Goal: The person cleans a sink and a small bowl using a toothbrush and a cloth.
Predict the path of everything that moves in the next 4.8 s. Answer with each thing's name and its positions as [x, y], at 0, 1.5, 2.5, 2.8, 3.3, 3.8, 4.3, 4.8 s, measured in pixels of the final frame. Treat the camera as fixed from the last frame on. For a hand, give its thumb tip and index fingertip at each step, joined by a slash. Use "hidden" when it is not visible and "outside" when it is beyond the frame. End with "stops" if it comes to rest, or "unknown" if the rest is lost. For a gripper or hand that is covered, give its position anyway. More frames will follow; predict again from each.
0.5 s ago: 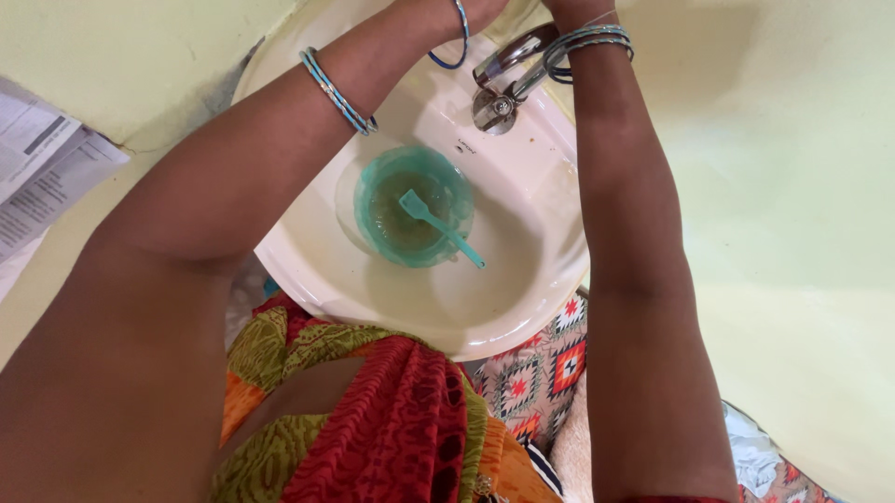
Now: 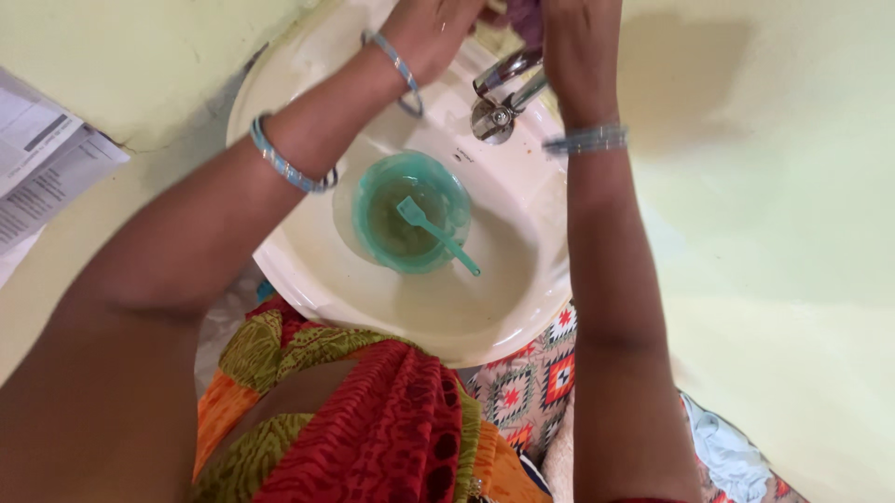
mauve cleaning cloth: [524, 20] [514, 167] [540, 57] [510, 142] [525, 173] [478, 144] [470, 120] [508, 107]
right hand: outside/[536, 10] [532, 197]/[535, 158] [570, 73]/[564, 57] [530, 128]/[545, 107] [584, 184]/[606, 140] [531, 167]/[560, 136] [462, 159]/[467, 147] [532, 146]/[548, 136]

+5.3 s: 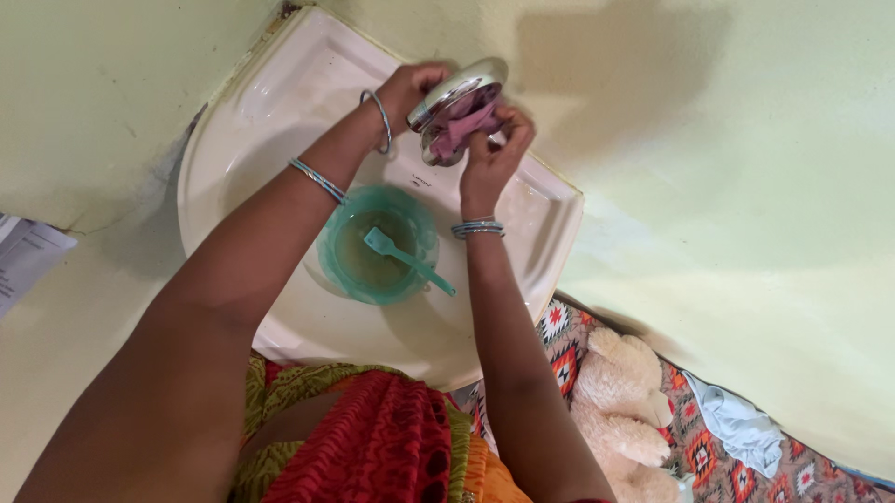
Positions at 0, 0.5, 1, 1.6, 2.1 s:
mauve cleaning cloth: [464, 126] [452, 141] [443, 149] [442, 156] [415, 170]
left hand: [455, 99]/[463, 91] [430, 130]/[437, 124] [423, 118]/[422, 109] [436, 108]/[441, 99] [399, 151]/[413, 146]
right hand: [479, 131]/[500, 108] [452, 160]/[469, 152] [455, 178]/[472, 155] [455, 176]/[460, 149] [430, 187]/[425, 155]

